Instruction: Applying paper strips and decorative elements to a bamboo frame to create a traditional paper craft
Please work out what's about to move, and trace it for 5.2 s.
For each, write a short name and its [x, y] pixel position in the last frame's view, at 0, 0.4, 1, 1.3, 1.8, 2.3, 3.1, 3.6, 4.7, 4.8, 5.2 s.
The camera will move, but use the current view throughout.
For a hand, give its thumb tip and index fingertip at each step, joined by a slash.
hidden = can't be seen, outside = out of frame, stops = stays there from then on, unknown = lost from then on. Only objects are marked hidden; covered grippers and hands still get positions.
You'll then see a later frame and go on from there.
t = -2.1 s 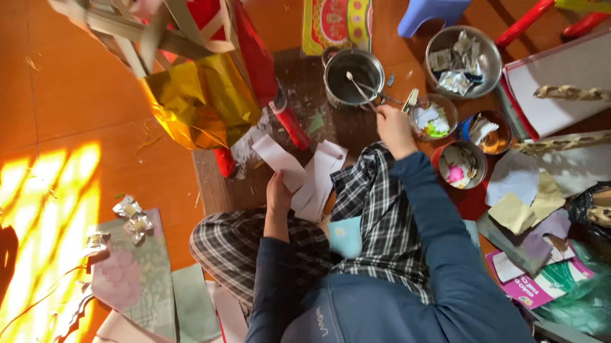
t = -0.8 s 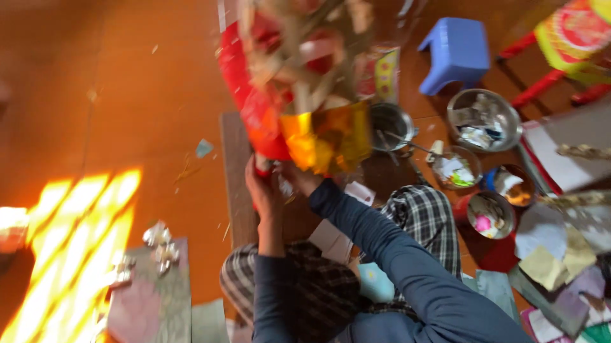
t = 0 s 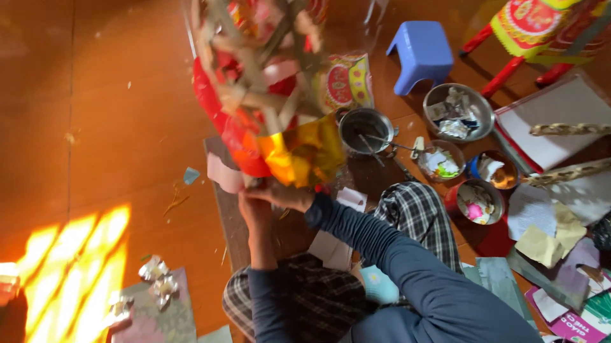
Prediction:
red and white paper strip: [227, 175] [245, 195] [262, 178] [253, 176] [250, 176] hidden hidden hidden hidden hidden hidden
red paper horse with bamboo frame: [260, 119] [260, 119] [260, 119] [260, 119] [254, 112] [258, 109] [250, 84] [254, 85] [244, 117] [245, 117] [242, 90]
left hand: [255, 184]/[252, 179] [252, 195]/[250, 203] [271, 190]/[249, 179] [272, 174]/[248, 167] [258, 164]/[250, 165] [271, 174]/[241, 157] [263, 162]/[256, 137] [265, 144]/[253, 146] [248, 210]/[225, 209] [249, 208]/[227, 208] [251, 199]/[231, 198]
right hand: [247, 193]/[243, 182] [255, 182]/[254, 172] [269, 180]/[268, 173] [274, 178]/[270, 174] [242, 191]/[247, 158] [230, 170]/[238, 167] [230, 190]/[233, 171] [231, 182]/[226, 164] [312, 209]/[307, 207] [312, 209]/[308, 207] [306, 218]/[305, 216]

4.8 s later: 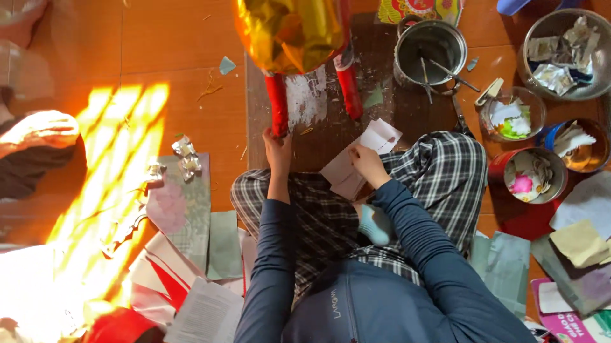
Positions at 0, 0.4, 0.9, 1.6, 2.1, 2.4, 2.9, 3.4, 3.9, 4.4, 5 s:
glue applicator stick: [426, 80] [426, 80] [426, 80] [426, 80] [426, 80] [420, 72] [382, 91] [372, 94] [371, 91] [378, 95] [382, 92]
red and white paper strip: [350, 159] [350, 159] [349, 136] [338, 144] [331, 153] [333, 156] [337, 152] [340, 142] [337, 138] [311, 127] [320, 130]
red paper horse with bamboo frame: [296, 30] outside outside stops
left hand: [289, 134]/[268, 126] [293, 126]/[274, 118] [324, 138]/[317, 131] [321, 155]/[314, 145] [306, 164]/[306, 157] [316, 163]/[304, 159] [315, 161]/[312, 154] [324, 150]/[318, 144] [322, 144]/[314, 135] [316, 146]/[304, 135] [311, 126]/[318, 128]
right hand: [351, 156]/[348, 152] [342, 163]/[343, 160] [332, 155]/[337, 142] [326, 160]/[327, 158] [377, 90]/[382, 90] [414, 75]/[408, 75] [395, 97]/[396, 86] [398, 93]/[405, 77] [397, 87]/[400, 76] [414, 88]/[406, 83] [410, 87]/[411, 82]

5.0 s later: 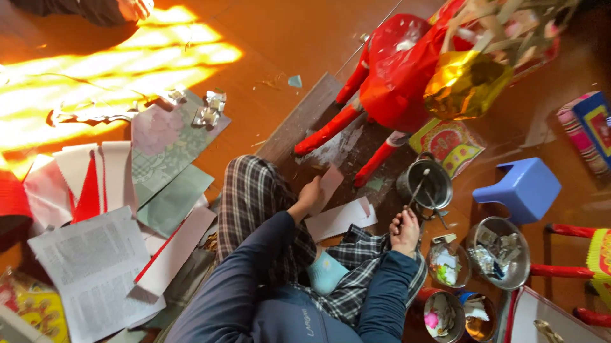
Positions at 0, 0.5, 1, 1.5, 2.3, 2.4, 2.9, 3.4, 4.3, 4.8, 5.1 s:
glue applicator stick: [417, 191] [420, 209] [353, 220] [350, 187] [350, 230] [357, 233] [373, 179] [374, 195] [497, 237] stops
red and white paper strip: [328, 185] [323, 184] [325, 196] [324, 207] [328, 202] [325, 201] [323, 193] [323, 196] [330, 199] [363, 160] [404, 99]
left hand: [328, 177]/[328, 183] [319, 194]/[313, 183] [319, 205]/[318, 193] [322, 219]/[313, 208] [324, 210]/[321, 209] [320, 209]/[317, 208] [318, 207]/[319, 208] [318, 205]/[317, 204] [324, 203]/[332, 183] [316, 185]/[322, 177] [395, 77]/[402, 88]
right hand: [406, 208]/[408, 205] [415, 220]/[417, 213] [358, 237]/[354, 231] [344, 218]/[340, 206] [336, 273]/[333, 262] [341, 277]/[337, 267] [340, 206]/[338, 193] [338, 216]/[344, 207] [367, 213]/[368, 208] [402, 138]/[367, 144] [461, 104]/[414, 102]

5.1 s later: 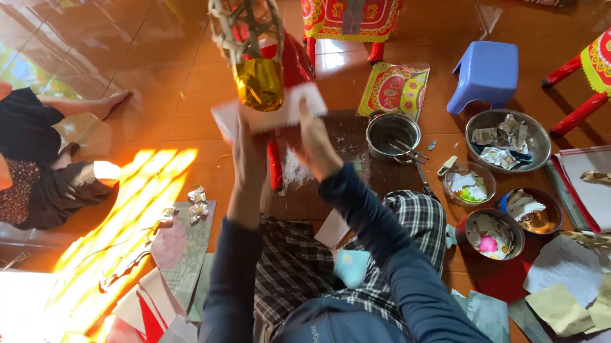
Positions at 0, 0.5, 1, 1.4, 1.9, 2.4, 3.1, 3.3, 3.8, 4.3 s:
red and white paper strip: [270, 116] [300, 44] [304, 42] [300, 47] [296, 50] [287, 32] [287, 25] [286, 24] [286, 30] [220, 63]
red paper horse with bamboo frame: [267, 65] [267, 65] [264, 73] [255, 77] [252, 81] [262, 80] [262, 80] [264, 81] [266, 83] [265, 87]
left hand: [242, 114]/[261, 112] [234, 56]/[249, 45] [236, 51]/[247, 48] [227, 45]/[246, 42] [227, 26]/[251, 41] [243, 31]/[249, 27] [242, 35]/[222, 10] [244, 37]/[221, 9] [244, 41]/[218, 8] [217, 35]/[223, 22]
right hand: [304, 89]/[289, 108] [319, 33]/[295, 40] [276, 35]/[262, 39] [269, 43]/[256, 56] [261, 52]/[249, 59] [294, 22]/[267, 29] [257, 35]/[267, 3] [259, 34]/[270, 0] [277, 15]/[279, 18] [274, 7]/[272, 15]

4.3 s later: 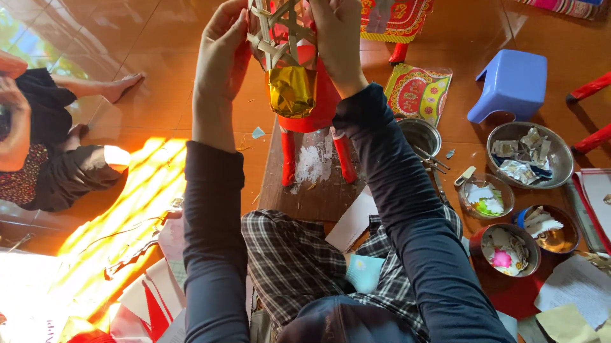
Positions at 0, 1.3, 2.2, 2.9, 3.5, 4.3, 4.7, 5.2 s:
glue applicator stick: [430, 164] [430, 164] [430, 164] [430, 164] [397, 158] [384, 162] [383, 162] [358, 200]
red and white paper strip: [246, 48] [241, 8] hidden hidden hidden hidden hidden hidden
red and white paper strip: [352, 220] [352, 220] [352, 220] [353, 236] [345, 238] [332, 222] [336, 227] [352, 216]
red paper horse with bamboo frame: [298, 76] [301, 77] [277, 90] stops
left hand: [244, 16]/[251, 2] [268, 14]/outside [276, 173]/[273, 160] [348, 236]/[340, 224] [337, 236]/[339, 225] [331, 224]/[330, 216] [334, 223]/[336, 205] [351, 228]/[350, 216]
right hand: outside outside/[320, 7] unknown

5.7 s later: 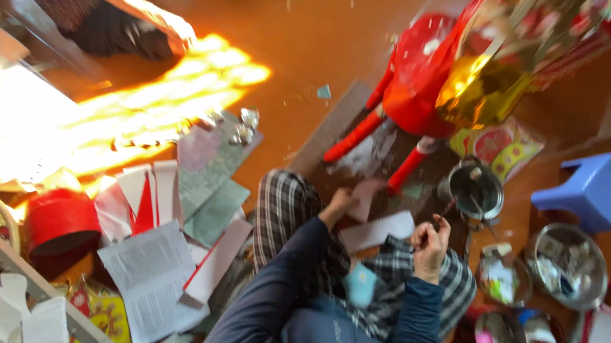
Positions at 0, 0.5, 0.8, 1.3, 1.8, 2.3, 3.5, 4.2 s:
glue applicator stick: [445, 212] [369, 205] [366, 184] [361, 234] [365, 213] [370, 192] [473, 213] [559, 284]
red and white paper strip: [364, 198] [357, 194] [357, 197] [350, 191] [344, 194] [338, 199] [362, 208] [409, 204]
left hand: [365, 199]/[361, 195] [352, 208]/[349, 204] [354, 214]/[349, 212] [345, 198]/[341, 203] [339, 201]/[332, 205] [332, 206]/[323, 209] [354, 202]/[358, 185] [368, 189]/[379, 159]
right hand: [430, 223]/[438, 213] [378, 235]/[378, 218] [368, 212]/[371, 196] [368, 263]/[364, 253] [368, 244]/[371, 224] [361, 217]/[364, 202] [470, 230]/[469, 219] [502, 174]/[434, 153]

